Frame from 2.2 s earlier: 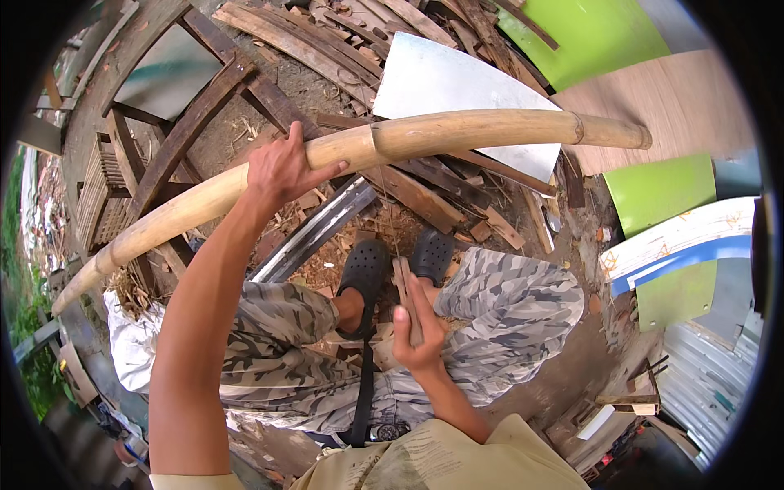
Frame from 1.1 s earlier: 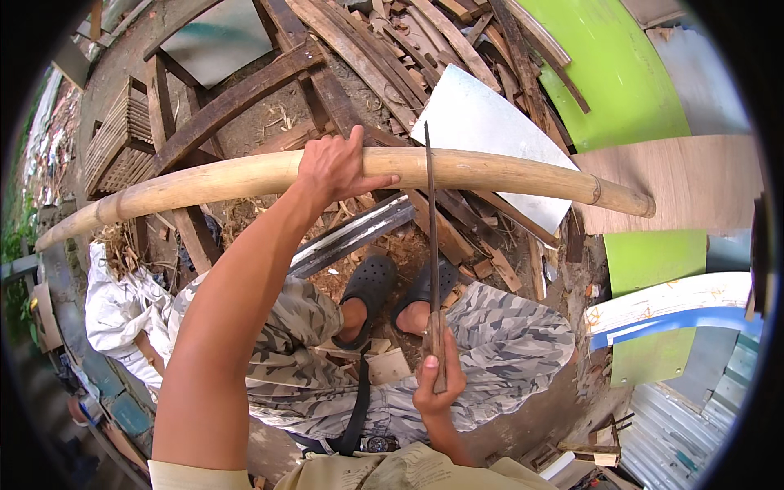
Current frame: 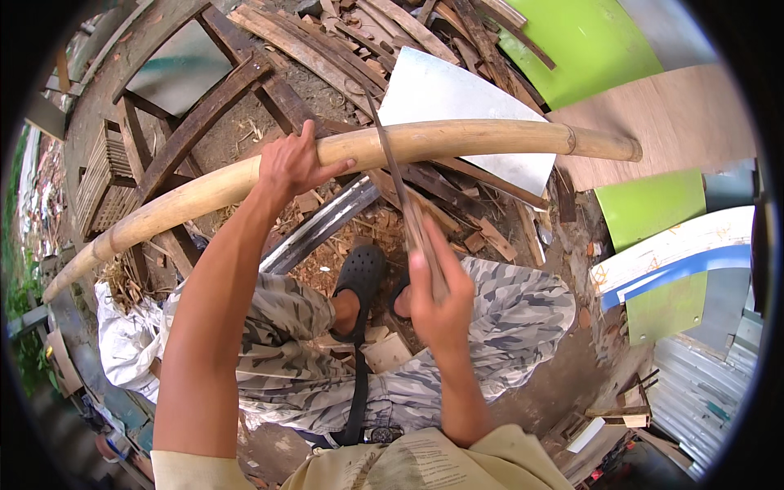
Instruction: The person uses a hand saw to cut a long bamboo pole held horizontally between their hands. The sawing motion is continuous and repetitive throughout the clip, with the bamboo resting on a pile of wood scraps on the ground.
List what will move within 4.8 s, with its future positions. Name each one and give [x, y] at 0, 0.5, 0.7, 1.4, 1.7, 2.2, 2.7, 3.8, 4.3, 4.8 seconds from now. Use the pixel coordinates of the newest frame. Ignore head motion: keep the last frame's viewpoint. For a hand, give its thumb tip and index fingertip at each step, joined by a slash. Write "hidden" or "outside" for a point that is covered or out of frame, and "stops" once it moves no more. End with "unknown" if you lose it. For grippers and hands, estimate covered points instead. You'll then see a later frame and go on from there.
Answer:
hand saw with wooden handle: [403, 196] [397, 176] [392, 171] [405, 229] [385, 170] [388, 174] [392, 169] [396, 215] [400, 204] [390, 179]
right hand: [416, 257]/[426, 222] [408, 223]/[420, 191] [401, 214]/[414, 184] [414, 299]/[430, 258] [395, 224]/[409, 192] [399, 228]/[412, 197] [403, 238]/[417, 207] [409, 307]/[420, 271] [408, 287]/[420, 248] [404, 254]/[415, 209]

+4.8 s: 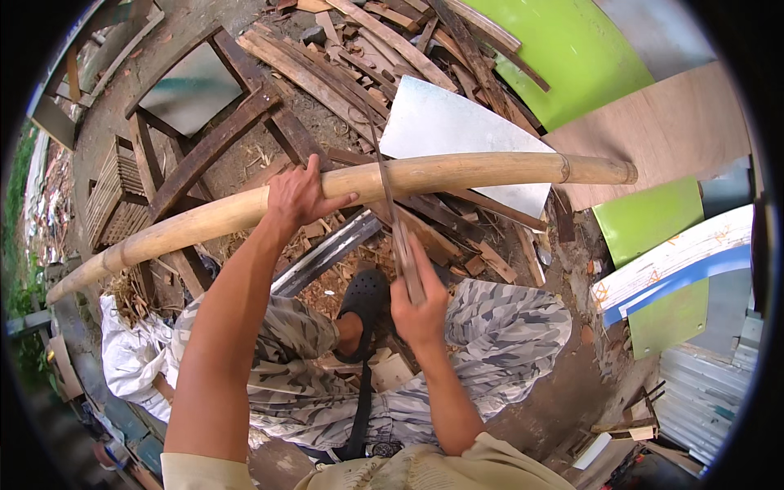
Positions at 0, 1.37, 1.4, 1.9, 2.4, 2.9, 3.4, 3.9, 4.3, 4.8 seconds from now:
hand saw with wooden handle: [391, 208] [391, 187] [387, 189] [388, 189] [388, 177] [387, 169] [385, 169] [385, 156] [397, 219] [400, 228]
right hand: [404, 279]/[415, 237] [398, 262]/[409, 220] [395, 248]/[406, 206] [391, 241]/[403, 197] [395, 234]/[408, 193] [396, 223]/[405, 184] [392, 225]/[405, 185] [392, 217]/[405, 179] [412, 309]/[424, 266] [414, 320]/[425, 282]

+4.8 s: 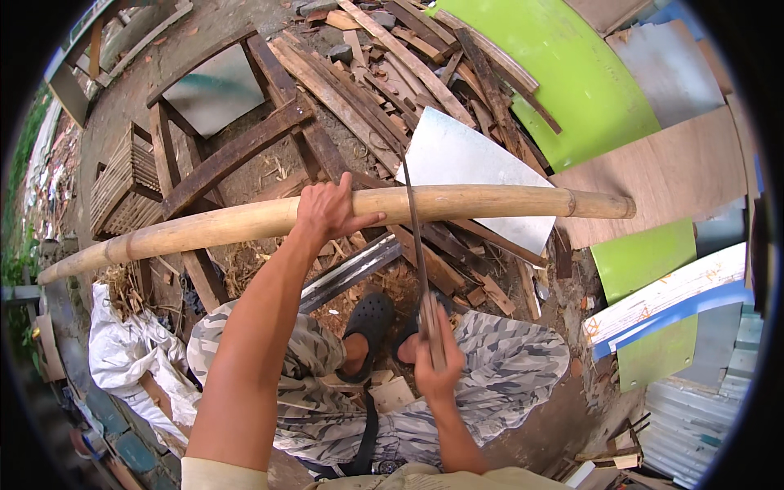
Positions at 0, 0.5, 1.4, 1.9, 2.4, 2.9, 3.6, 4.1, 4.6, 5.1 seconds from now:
hand saw with wooden handle: [419, 255] [416, 275] [415, 280] [417, 278] [414, 253] [413, 234] [418, 272] [428, 266] [426, 223] [426, 223]
long bamboo pole: [359, 207] [351, 207] [351, 205] [352, 206] [351, 204] [354, 205] [341, 203] [349, 204] [348, 210] [349, 210]
left hand: [382, 217]/[338, 193] [375, 216]/[332, 193] [378, 219]/[334, 193] [379, 214]/[333, 189] [378, 214]/[333, 189] [377, 214]/[334, 189] [352, 213]/[304, 200] [362, 216]/[312, 203] [366, 222]/[315, 207] [366, 221]/[316, 207]
right hand: [425, 343]/[439, 307] [425, 371]/[438, 337] [419, 375]/[434, 343] [420, 368]/[437, 331] [420, 335]/[435, 297] [416, 309]/[428, 270] [424, 337]/[441, 299] [429, 349]/[446, 311] [428, 291]/[443, 253] [426, 290]/[441, 253]

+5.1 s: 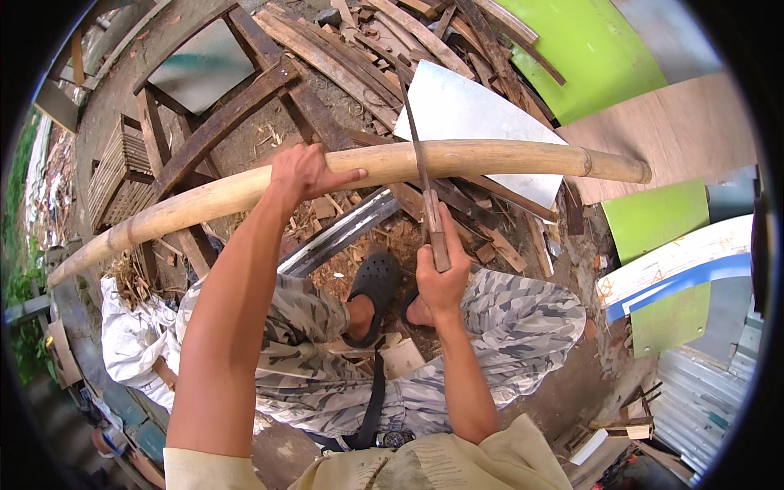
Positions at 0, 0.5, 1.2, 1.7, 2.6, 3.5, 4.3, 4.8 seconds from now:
hand saw with wooden handle: [424, 174] [421, 172] [473, 277] [447, 244] [425, 219] [430, 232] [421, 164] [424, 160]
left hand: [362, 177]/[311, 168] [363, 174]/[309, 173] [362, 175]/[315, 168] [356, 157]/[317, 157] [358, 179]/[309, 163] [363, 174]/[309, 175] [365, 165]/[310, 171] [367, 168]/[313, 171]
right hand: [429, 246]/[443, 205] [426, 242]/[442, 199] [476, 399]/[497, 365] [456, 334]/[473, 298] [426, 299]/[441, 258] [439, 332]/[454, 291] [421, 228]/[437, 185] [427, 231]/[441, 191]

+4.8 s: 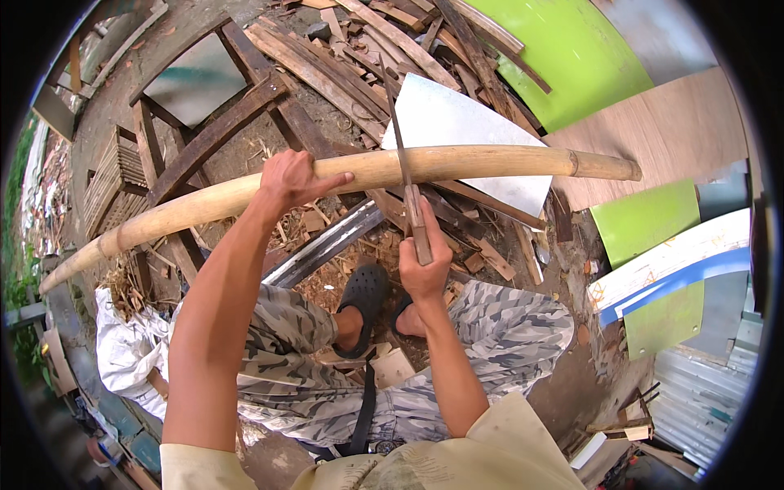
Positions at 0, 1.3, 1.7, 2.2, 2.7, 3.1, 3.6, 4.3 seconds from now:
hand saw with wooden handle: [405, 174] [416, 255] [410, 211] [404, 194] [404, 192] [407, 172] [404, 164] [409, 216]
right hand: [409, 243]/[423, 203] [432, 356]/[445, 316] [418, 293]/[434, 249] [411, 272]/[424, 228] [406, 258]/[421, 214] [408, 226]/[424, 182] [407, 223]/[424, 179] [418, 307]/[432, 264]

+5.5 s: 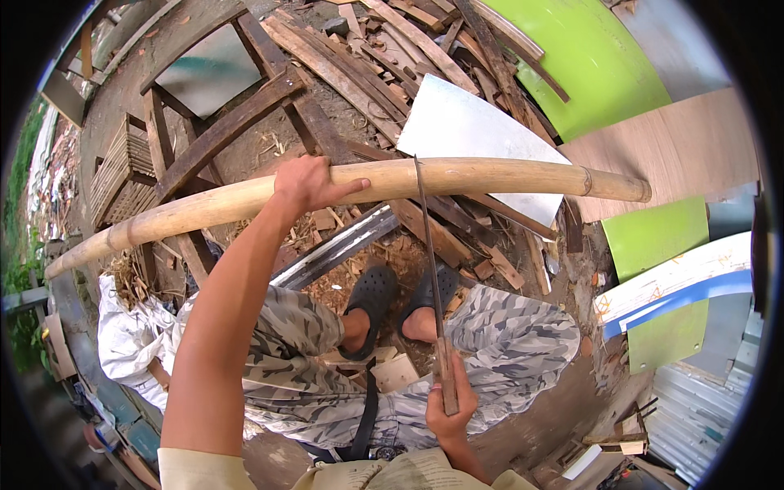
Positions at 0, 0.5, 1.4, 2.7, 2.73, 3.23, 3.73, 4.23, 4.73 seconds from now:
hand saw with wooden handle: [435, 282] [436, 273] [422, 184] [432, 268] [437, 278] [432, 272] [427, 250] [426, 222] [420, 202]
right hand: [439, 381]/[455, 345] [445, 372]/[459, 332] [430, 258]/[442, 213] [439, 357]/[454, 313] [443, 363]/[457, 319] [435, 362]/[452, 323] [433, 340]/[449, 297] [431, 318]/[448, 275] [428, 289]/[444, 245]

